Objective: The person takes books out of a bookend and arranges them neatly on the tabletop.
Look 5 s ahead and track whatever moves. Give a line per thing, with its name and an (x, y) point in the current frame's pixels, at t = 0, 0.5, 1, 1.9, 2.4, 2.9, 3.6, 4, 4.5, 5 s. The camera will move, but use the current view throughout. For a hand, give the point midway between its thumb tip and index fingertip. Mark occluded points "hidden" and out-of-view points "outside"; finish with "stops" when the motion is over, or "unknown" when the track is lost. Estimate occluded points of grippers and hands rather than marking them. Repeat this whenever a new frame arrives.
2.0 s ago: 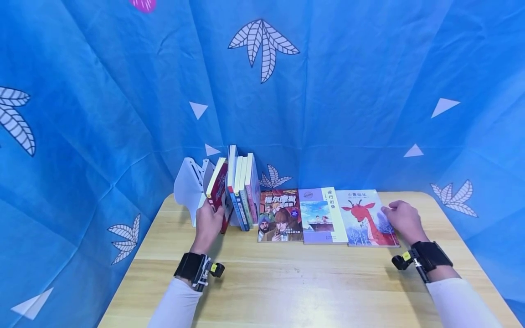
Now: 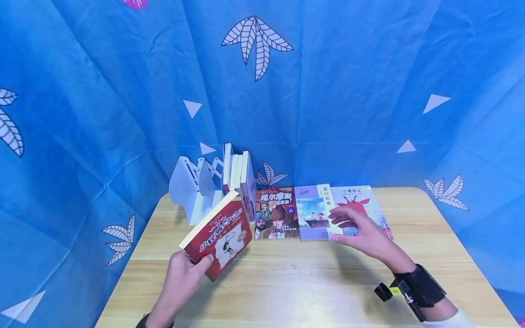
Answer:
red Diary of a Wimpy Kid book: (218, 237) (242, 247) (264, 259) (277, 270) (280, 270) (290, 262) (323, 235) (347, 221) (383, 200) (406, 192)
left hand: (206, 246) (228, 255) (250, 266) (263, 274) (266, 273) (264, 268) (237, 237) (223, 220) (225, 206) (226, 200)
right hand: (325, 225) (308, 240) (296, 254) (288, 265) (291, 265) (301, 254) (337, 227) (362, 211) (395, 192) (418, 183)

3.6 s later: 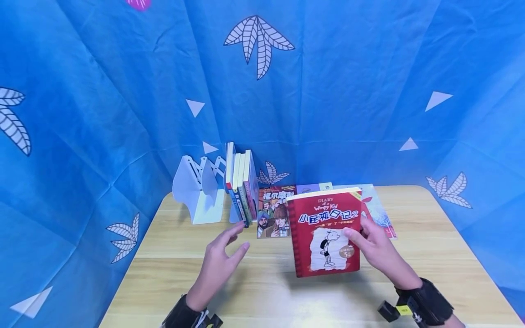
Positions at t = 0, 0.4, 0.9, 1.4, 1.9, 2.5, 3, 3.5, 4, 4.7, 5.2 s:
red Diary of a Wimpy Kid book: (325, 232) (349, 219) (385, 197) (408, 188) (415, 194) (419, 201) (411, 202) (407, 203) (406, 207) stops
left hand: (240, 235) (226, 218) (227, 205) (229, 198) (231, 196) (233, 197) (231, 197) (230, 197) (232, 193) (233, 194) (230, 199)
right hand: (339, 225) (364, 209) (397, 190) (420, 181) (429, 181) (430, 186) (421, 188) (418, 196) (418, 208) (419, 204) (406, 201)

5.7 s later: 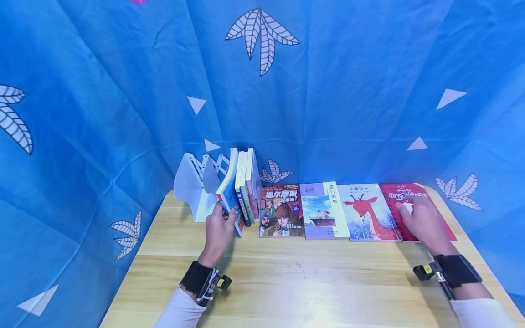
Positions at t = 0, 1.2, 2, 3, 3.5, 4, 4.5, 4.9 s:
light blue book with octopus cover: (230, 189) (219, 213) (231, 233) (290, 250) (303, 255) (343, 246) (380, 248) (411, 257)
left hand: (226, 204) (203, 227) (207, 249) (258, 257) (272, 254) (267, 243) (240, 220) (232, 209)
right hand: (397, 203) (373, 207) (340, 222) (310, 240) (322, 243) (362, 234) (401, 235) (429, 243)

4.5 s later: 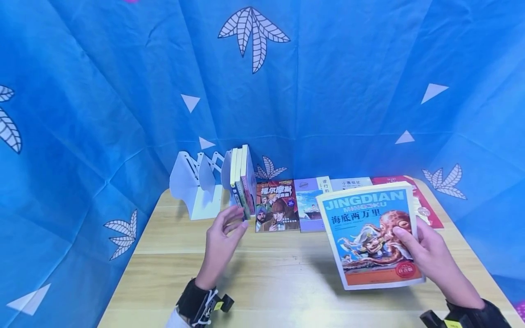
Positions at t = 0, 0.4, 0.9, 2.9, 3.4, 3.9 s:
light blue book with octopus cover: (372, 237) (400, 245) (425, 257) hidden hidden (443, 276)
left hand: (237, 215) (228, 205) (225, 201) (229, 192) (236, 189) (235, 189)
right hand: (391, 223) (417, 231) (442, 241) unknown

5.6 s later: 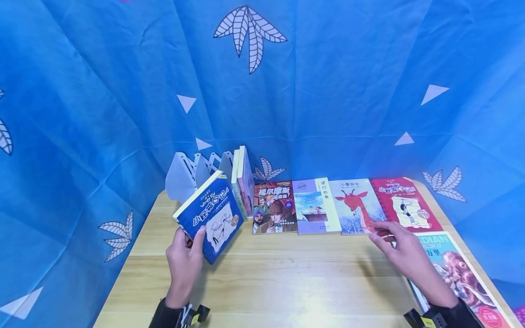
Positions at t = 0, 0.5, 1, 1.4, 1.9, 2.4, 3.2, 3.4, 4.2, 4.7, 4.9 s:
dark blue Diary of a Wimpy Kid book: (210, 218) (229, 227) (259, 236) (278, 244) (297, 248) (314, 245) (345, 249) (354, 253) (380, 271) (389, 278) (387, 281)
left hand: (193, 224) (209, 231) (238, 236) (256, 243) (274, 242) (263, 227) (232, 201) (228, 196) (231, 187) (234, 185) (235, 186)
right hand: (365, 229) (338, 230) (318, 234) (305, 242) (310, 241) (328, 237) (357, 236) (365, 238) (389, 254) (398, 258) (397, 263)

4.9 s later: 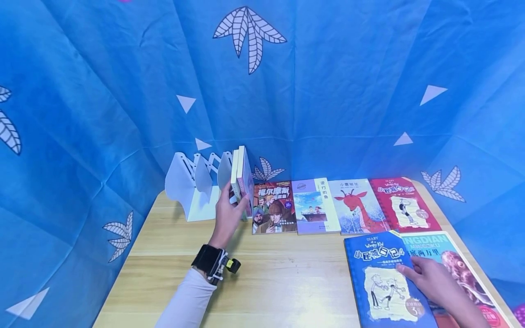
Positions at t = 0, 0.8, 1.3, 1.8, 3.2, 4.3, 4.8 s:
pale green illustrated paperback: (236, 183) (236, 183) (236, 183) (233, 185) (221, 210) (243, 237) (257, 247)
left hand: (235, 186) (234, 187) (233, 188) (231, 192) (206, 214) (224, 234) (239, 240)
right hand: (396, 263) (399, 276) (395, 278) (394, 278) (379, 244) (321, 239) (295, 249)

